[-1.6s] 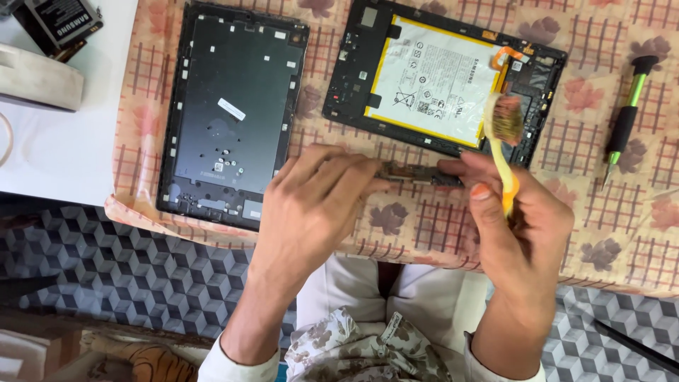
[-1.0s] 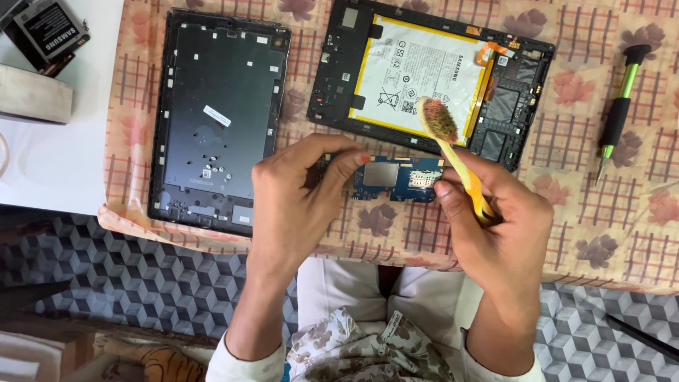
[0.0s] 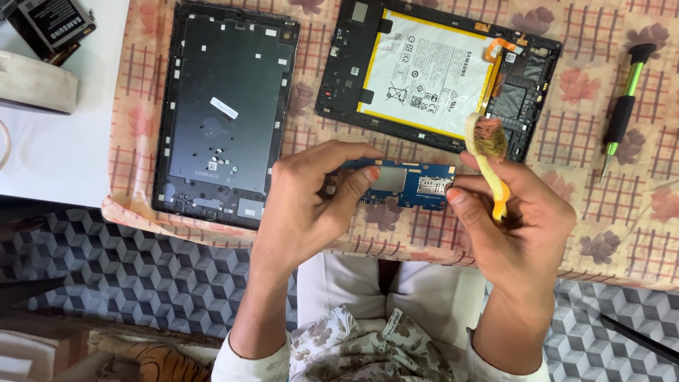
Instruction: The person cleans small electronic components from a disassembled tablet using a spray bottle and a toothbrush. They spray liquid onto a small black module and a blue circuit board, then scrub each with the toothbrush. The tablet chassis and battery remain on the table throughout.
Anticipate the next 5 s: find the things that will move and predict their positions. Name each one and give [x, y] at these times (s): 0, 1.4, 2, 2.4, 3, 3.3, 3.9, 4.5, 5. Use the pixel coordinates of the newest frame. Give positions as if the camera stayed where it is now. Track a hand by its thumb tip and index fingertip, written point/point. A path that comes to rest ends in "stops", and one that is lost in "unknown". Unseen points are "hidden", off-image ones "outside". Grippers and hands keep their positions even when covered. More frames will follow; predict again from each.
blue circuit board: [393, 183] [393, 177] [410, 179] [389, 179] [378, 182] [377, 188] [380, 187] [385, 185] [387, 187]
yellow toothbrush: [493, 180] [517, 167] [538, 161] [589, 182] [511, 218] [473, 243] [433, 239] [422, 266] [423, 267]
left hand: [372, 173]/[373, 152] [358, 231]/[359, 197] [369, 239]/[362, 189] [352, 204]/[359, 183] [354, 201]/[355, 155] [375, 208]/[370, 165] [384, 209]/[378, 173] stops
right hand: [461, 192]/[477, 159] [459, 179]/[477, 158] [472, 179]/[490, 167] [505, 189]/[518, 167] [518, 242]/[531, 218] [484, 282]/[490, 240] [461, 282]/[446, 241] [431, 302]/[430, 271] [428, 296]/[426, 266]

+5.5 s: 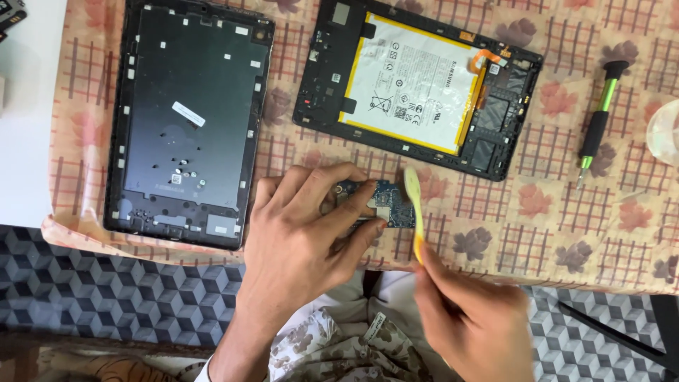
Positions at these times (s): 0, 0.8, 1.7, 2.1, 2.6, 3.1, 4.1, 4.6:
yellow toothbrush: [419, 242] [421, 270] [439, 272] [431, 264] [435, 264] [436, 243] [435, 246] [436, 230]
right hand: [425, 282]/[421, 250] [433, 307]/[429, 276] [443, 310]/[440, 287] [437, 290]/[439, 260] [440, 294]/[439, 267] [445, 283]/[445, 254] [447, 274]/[443, 240] [440, 272]/[436, 238]

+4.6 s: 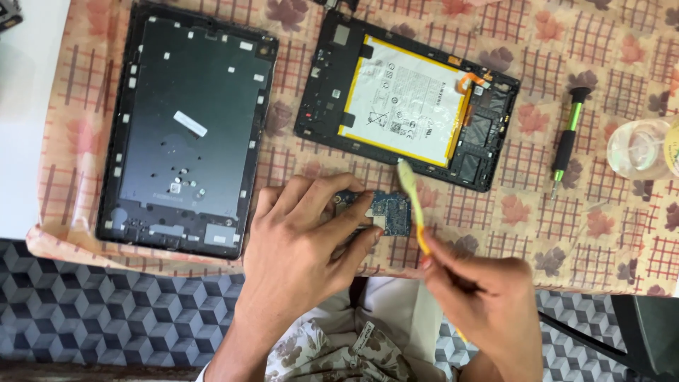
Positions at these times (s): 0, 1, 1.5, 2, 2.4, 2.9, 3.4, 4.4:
yellow toothbrush: [422, 238] [415, 250] [418, 255] [420, 267] [432, 268] [409, 281] [395, 283] [398, 262]
right hand: [428, 277]/[423, 245] [423, 282]/[416, 253] [431, 288]/[423, 255] [423, 294]/[420, 262] [428, 289]/[422, 256] [406, 306]/[402, 268] [396, 319]/[397, 286] [397, 308]/[402, 274]

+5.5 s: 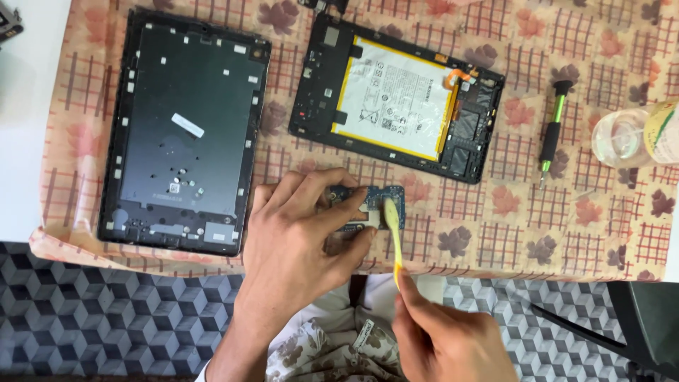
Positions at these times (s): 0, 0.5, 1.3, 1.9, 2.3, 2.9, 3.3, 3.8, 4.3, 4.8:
blue circuit board: [367, 207] [368, 208] [366, 210] [363, 213] [355, 223] [378, 214] [376, 213] [361, 205] [367, 208] [362, 204]
yellow toothbrush: [398, 270] [410, 235] [418, 236] [485, 180] stops
clear spray bottle: [644, 136] [644, 136] [644, 136] [644, 136] [644, 136] [644, 136] [644, 136] [644, 136] [644, 136] [545, 343]
left hand: [366, 236]/[361, 197] [366, 236]/[361, 197] [364, 237]/[359, 201] [363, 238]/[356, 206] [346, 246]/[333, 196] [316, 224]/[315, 185] [302, 217]/[317, 189] [300, 210]/[312, 184] [309, 214]/[318, 184] [315, 214]/[313, 184]
right hand: [399, 301]/[398, 266] [417, 284]/[414, 252] [428, 279]/[431, 248] [403, 227]/[422, 179] [411, 211]/[412, 197] [437, 200]/[437, 185] [433, 203]/[440, 183] [493, 221]/[525, 186] [416, 279]/[459, 222] [402, 307]/[465, 229]

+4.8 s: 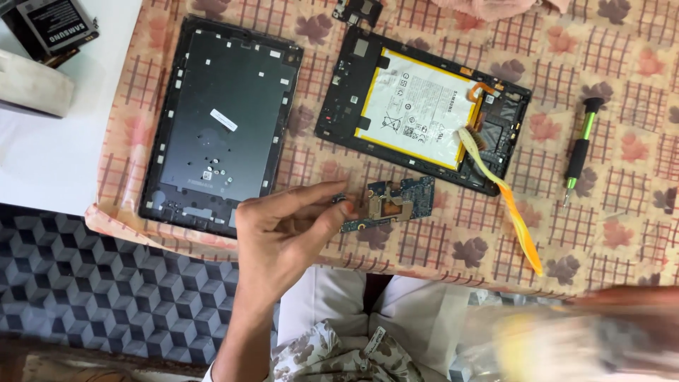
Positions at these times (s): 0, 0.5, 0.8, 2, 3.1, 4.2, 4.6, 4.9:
blue circuit board: [385, 204] [398, 205] [398, 205] [399, 206] [401, 209] [405, 210] [406, 206] [405, 204]
clear spray bottle: [552, 345] [422, 306] [420, 309] [448, 327] [455, 319] [459, 324] [449, 317] [447, 319]
left hand: [340, 208]/[341, 181] [342, 209]/[346, 188] [341, 209]/[349, 191] [346, 208]/[351, 190] [347, 211]/[351, 191] [347, 213]/[350, 196] [338, 213]/[331, 197] [334, 214]/[330, 198]
right hand: [415, 304]/[484, 235] [407, 310]/[484, 229] [398, 304]/[462, 234] [442, 347]/[532, 297] [420, 294]/[481, 251] [426, 300]/[488, 259] [423, 288]/[486, 255] [421, 289]/[477, 255]

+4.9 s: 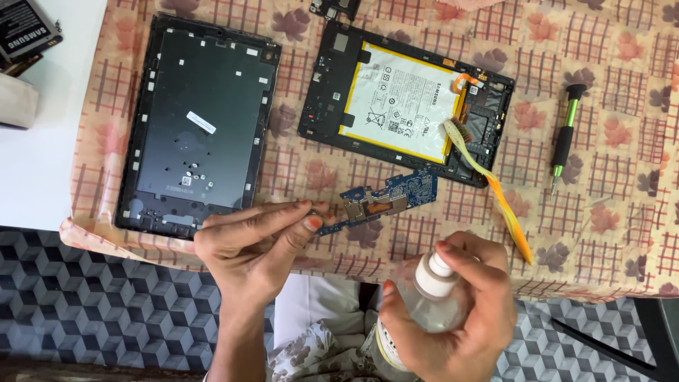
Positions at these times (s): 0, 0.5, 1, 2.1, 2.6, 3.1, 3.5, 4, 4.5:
blue circuit board: [378, 202] [375, 199] [373, 197] [371, 197] [362, 195] [371, 204] stops
clear spray bottle: [420, 313] [396, 366] [393, 309] [431, 297] [426, 325] [388, 315] [395, 312] [399, 321] [395, 327]
right hand: [399, 286]/[450, 247] [398, 342]/[422, 240] [379, 288]/[426, 237] [436, 286]/[538, 237] [418, 301]/[547, 297] [378, 292]/[432, 276] [386, 287]/[433, 272] [386, 288]/[437, 267] [402, 314]/[446, 258]

